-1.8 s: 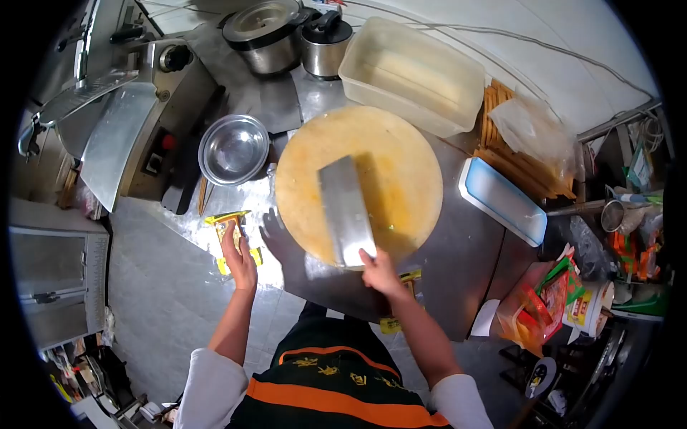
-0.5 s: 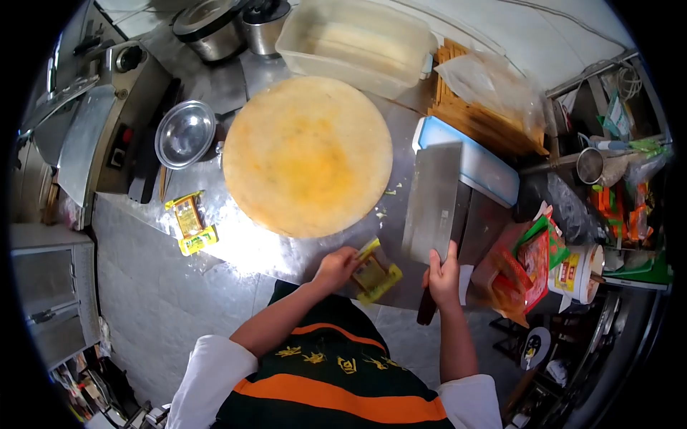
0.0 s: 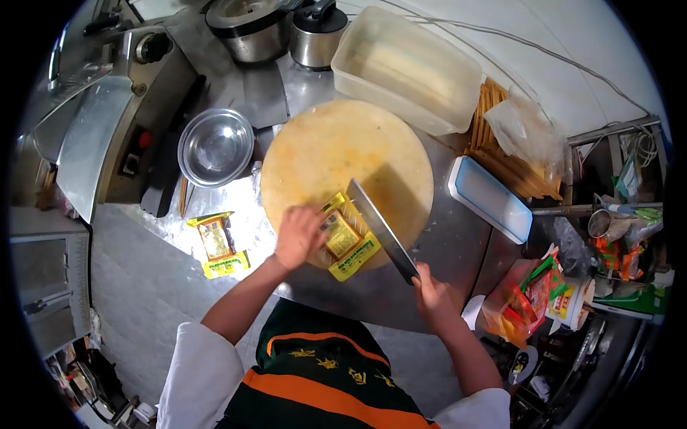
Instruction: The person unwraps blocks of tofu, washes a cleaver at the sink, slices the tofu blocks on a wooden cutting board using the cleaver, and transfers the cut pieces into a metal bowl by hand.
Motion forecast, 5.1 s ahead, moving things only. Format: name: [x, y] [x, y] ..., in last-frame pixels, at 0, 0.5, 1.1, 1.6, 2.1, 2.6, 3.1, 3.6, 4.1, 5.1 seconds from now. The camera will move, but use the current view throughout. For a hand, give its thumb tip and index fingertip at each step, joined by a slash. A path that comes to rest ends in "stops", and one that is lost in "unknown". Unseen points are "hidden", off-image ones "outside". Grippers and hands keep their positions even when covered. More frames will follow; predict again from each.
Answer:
steel cleaver: [382, 231] [368, 229] [393, 257] [397, 184] [400, 190] stops
yellow tofu wrapper: [345, 238] [337, 234] [344, 240] [353, 246] [345, 252] [351, 241] [346, 252] [373, 242] [379, 236] [341, 250]
orange-brown tofu block: [340, 235] [338, 235] [340, 235] [341, 242] [340, 237] [339, 231] [343, 227] [347, 223] [344, 219] [327, 211]
left hand: [324, 230]/[321, 210] [338, 256]/[337, 229] [340, 257]/[337, 229] [323, 245]/[342, 223] [331, 250]/[340, 241] [330, 253]/[334, 249] [333, 237]/[339, 225] [345, 233]/[352, 226] [349, 233]/[345, 222] [323, 253]/[321, 239]
right hand: [415, 281]/[417, 268] [420, 270]/[415, 260] [452, 303]/[444, 285] [421, 233]/[418, 212] [345, 235]/[345, 237] [357, 210]/[358, 213] [350, 229]/[355, 230] [358, 257]/[367, 234] [382, 236]/[380, 234] [361, 246]/[357, 238]

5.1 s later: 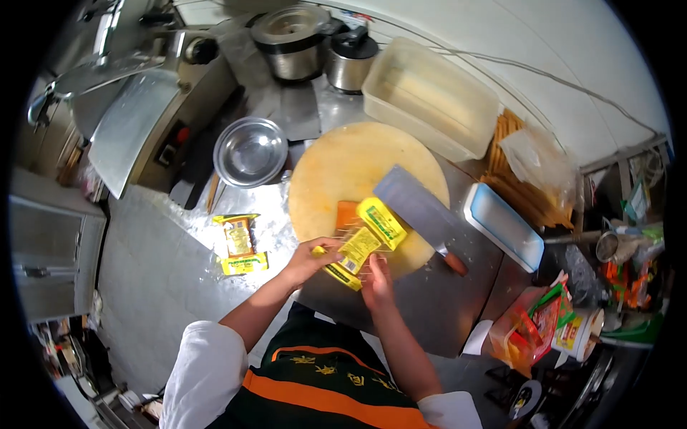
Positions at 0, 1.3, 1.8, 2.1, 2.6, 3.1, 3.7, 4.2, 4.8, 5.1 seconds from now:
steel cleaver: [416, 210] [414, 209] [408, 209] [405, 210] [399, 210] [402, 208] [403, 236] [370, 241] [363, 244] [362, 244]
yellow tofu wrapper: [361, 246] [181, 276] [194, 271] [201, 268] [211, 264] [211, 264] [211, 264] hidden hidden hidden
orange-brown tofu block: [349, 218] [349, 218] [349, 218] [349, 218] [349, 218] [349, 223] [359, 240] stops
left hand: [342, 257]/[341, 245] [197, 289]/[197, 291] unknown
right hand: [378, 256]/[375, 249] [424, 263]/[438, 242] unknown

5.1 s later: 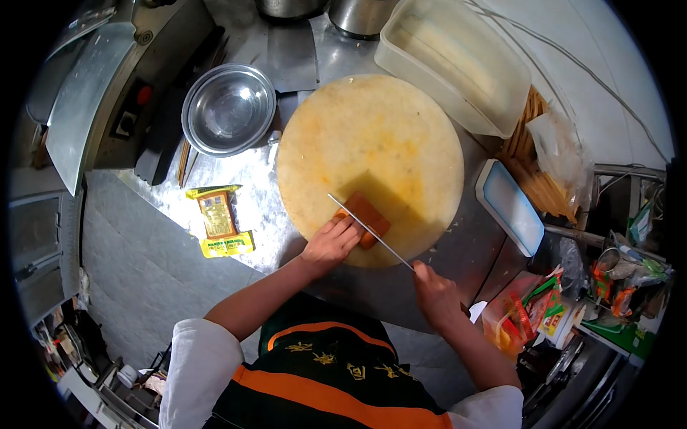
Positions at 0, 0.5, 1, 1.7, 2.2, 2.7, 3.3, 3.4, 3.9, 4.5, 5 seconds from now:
steel cleaver: [370, 231] [383, 229] [430, 234] [394, 237] [432, 232] [416, 246] [409, 249] [408, 249] [390, 255] [374, 292] [441, 290]
orange-brown tofu block: [364, 221] [364, 222] [373, 228] [379, 230] [387, 230] [379, 241] [379, 241] [379, 241] [379, 241] [379, 241] [398, 231]
left hand: [348, 245]/[361, 230] [349, 242]/[358, 225] [354, 240]/[384, 207] [372, 244]/[366, 210] [373, 250]/[372, 211] [348, 265]/[341, 232] [350, 265]/[344, 234] [350, 266]/[343, 234] [352, 265]/[343, 236] [317, 239]/[297, 209] [385, 233]/[381, 194]
right hand: [420, 279]/[417, 269] [414, 272]/[417, 263] [438, 289]/[445, 280] [412, 293]/[414, 278] [434, 282]/[438, 274] [430, 281]/[426, 277] [427, 282]/[423, 276] [426, 283]/[422, 277] [414, 288]/[410, 279] [410, 321]/[404, 314] [451, 323]/[448, 317]

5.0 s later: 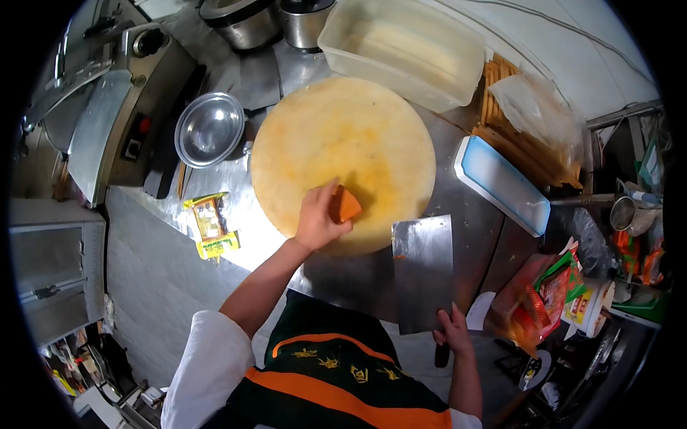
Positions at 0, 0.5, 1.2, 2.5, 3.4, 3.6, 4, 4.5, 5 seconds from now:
steel cleaver: [424, 276] [423, 267] [344, 255] [82, 365] [100, 401] [112, 416] outside stops
orange-brown tofu block: [343, 206] [321, 205] [291, 246] hidden hidden hidden hidden hidden hidden
left hand: [346, 216]/[336, 179] [295, 184]/[335, 179] [256, 303]/[235, 284] [210, 420]/[214, 420] outside outside stops
right hand: [439, 312]/[437, 306] [439, 305]/[436, 300] [376, 310]/[379, 302] [87, 367]/[86, 362] [98, 399]/[97, 394] [110, 414]/[109, 410] [126, 428]/[127, 426] outside outside

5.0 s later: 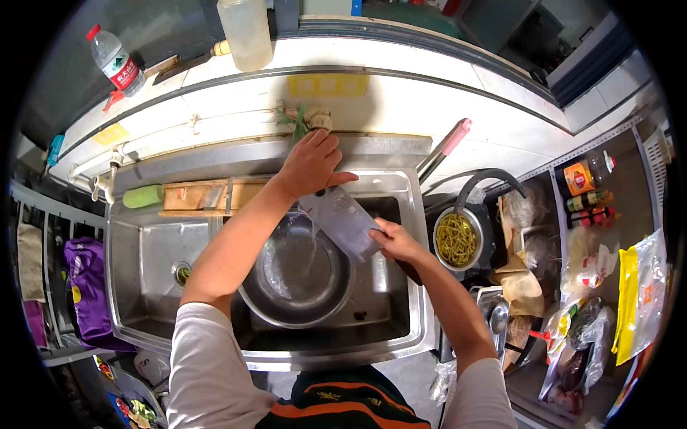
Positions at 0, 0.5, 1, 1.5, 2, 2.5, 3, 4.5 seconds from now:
steel cleaver: [347, 224] [352, 221] [330, 219] [309, 226] [351, 211] [369, 318] outside hidden
left hand: [351, 178]/[331, 161] [352, 177]/[332, 160] [353, 177]/[331, 160] [351, 178]/[332, 160] [343, 173]/[330, 162] [309, 165]/[329, 145] [312, 321]/[309, 313] outside
right hand: [369, 233]/[367, 234] [383, 242]/[379, 236] [370, 235]/[357, 226] [348, 223]/[345, 220] [392, 227]/[391, 222] [387, 320]/[389, 316] outside unknown

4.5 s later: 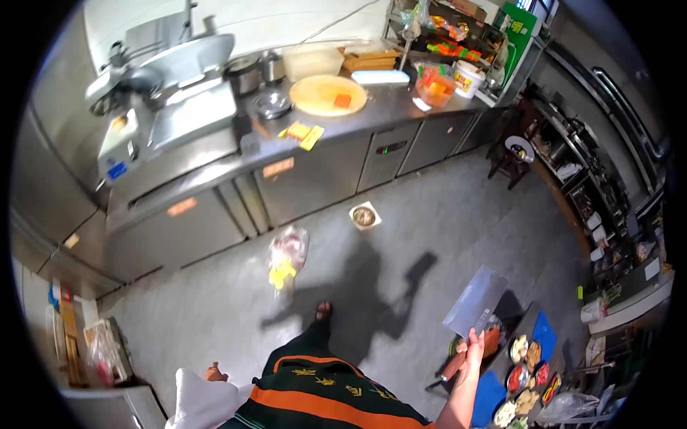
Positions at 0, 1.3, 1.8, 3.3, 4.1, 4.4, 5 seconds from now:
steel cleaver: [474, 306] [350, 91] stops
left hand: [226, 372]/[214, 356] [339, 95]/[325, 100] [335, 94]/[323, 101] [347, 102]/[346, 97] unknown
right hand: [472, 328]/[474, 322] [372, 91]/[369, 90] [372, 93]/[365, 90] [373, 89]/[367, 87] stops

